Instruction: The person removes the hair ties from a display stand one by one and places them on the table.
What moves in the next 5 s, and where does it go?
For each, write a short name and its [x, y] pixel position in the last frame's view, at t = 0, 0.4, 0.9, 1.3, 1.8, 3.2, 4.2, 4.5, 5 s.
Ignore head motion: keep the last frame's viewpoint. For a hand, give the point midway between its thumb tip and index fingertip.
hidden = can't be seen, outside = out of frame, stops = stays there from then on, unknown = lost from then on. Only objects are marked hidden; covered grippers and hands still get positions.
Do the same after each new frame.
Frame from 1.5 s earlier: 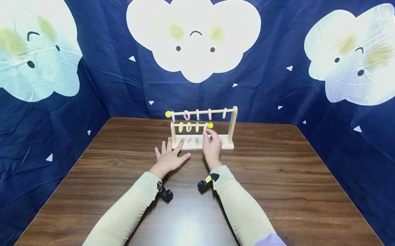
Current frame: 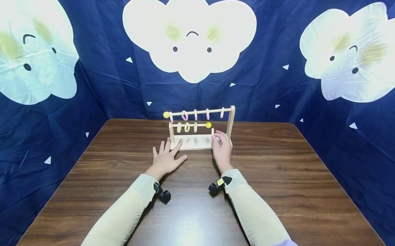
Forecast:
pale yellow hair tie: [213, 132] [207, 141] [199, 152] [194, 155] [190, 158] stops
pale yellow hair tie: [195, 127] [195, 127] [195, 127] [195, 127] [195, 127] [195, 127] [198, 126] [202, 127] [205, 127]
right hand: [208, 136] [203, 144] [194, 155] [189, 160] [184, 163] [191, 134] [193, 131] [197, 131] [200, 131]

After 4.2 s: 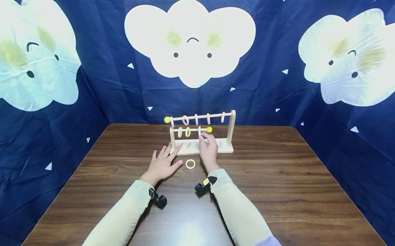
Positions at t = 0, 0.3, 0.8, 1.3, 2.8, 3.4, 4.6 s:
pale yellow hair tie: [199, 131] [203, 131] [206, 131] [208, 130] [208, 145] [205, 157] [204, 163]
right hand: [194, 135] [198, 135] [201, 135] [203, 134] [204, 149] [201, 162] [199, 168]

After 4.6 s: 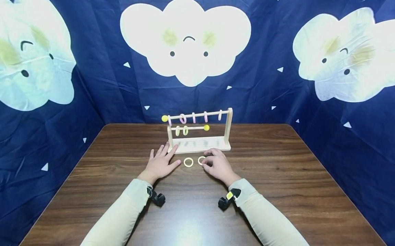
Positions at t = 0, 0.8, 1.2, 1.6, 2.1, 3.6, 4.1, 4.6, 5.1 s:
pale yellow hair tie: [185, 131] [185, 131] [185, 131] [185, 131] [184, 131] [193, 129] [200, 130] [204, 129] [206, 129]
right hand: [197, 166] [194, 150] [185, 138] [181, 136] [179, 134] [188, 133] [195, 133] [200, 133] [202, 132]

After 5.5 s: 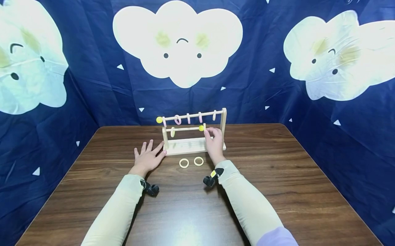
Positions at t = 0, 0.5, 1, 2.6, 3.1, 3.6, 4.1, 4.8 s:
pale yellow hair tie: [204, 127] [205, 129] [199, 136] [172, 158] [171, 161] stops
right hand: [200, 131] [200, 133] [194, 141] [167, 162] [165, 166] [166, 167] [165, 166] [170, 138]

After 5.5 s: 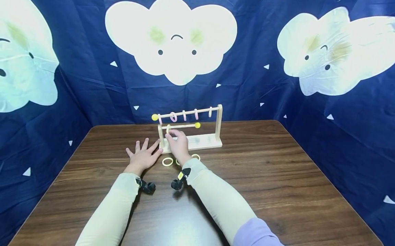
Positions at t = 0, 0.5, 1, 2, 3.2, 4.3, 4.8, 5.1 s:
pale yellow hair tie: [168, 130] [176, 127] [185, 127] [195, 128] [206, 133] [208, 150] [209, 152] [209, 154]
right hand: [162, 132] [170, 131] [179, 130] [192, 130] [199, 136] [203, 153] [202, 157] [203, 159]

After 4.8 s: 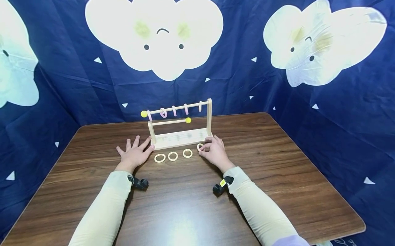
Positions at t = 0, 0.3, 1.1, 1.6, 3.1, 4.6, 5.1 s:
right hand: [194, 153] [194, 154] [183, 153] [156, 160] [197, 132] unknown

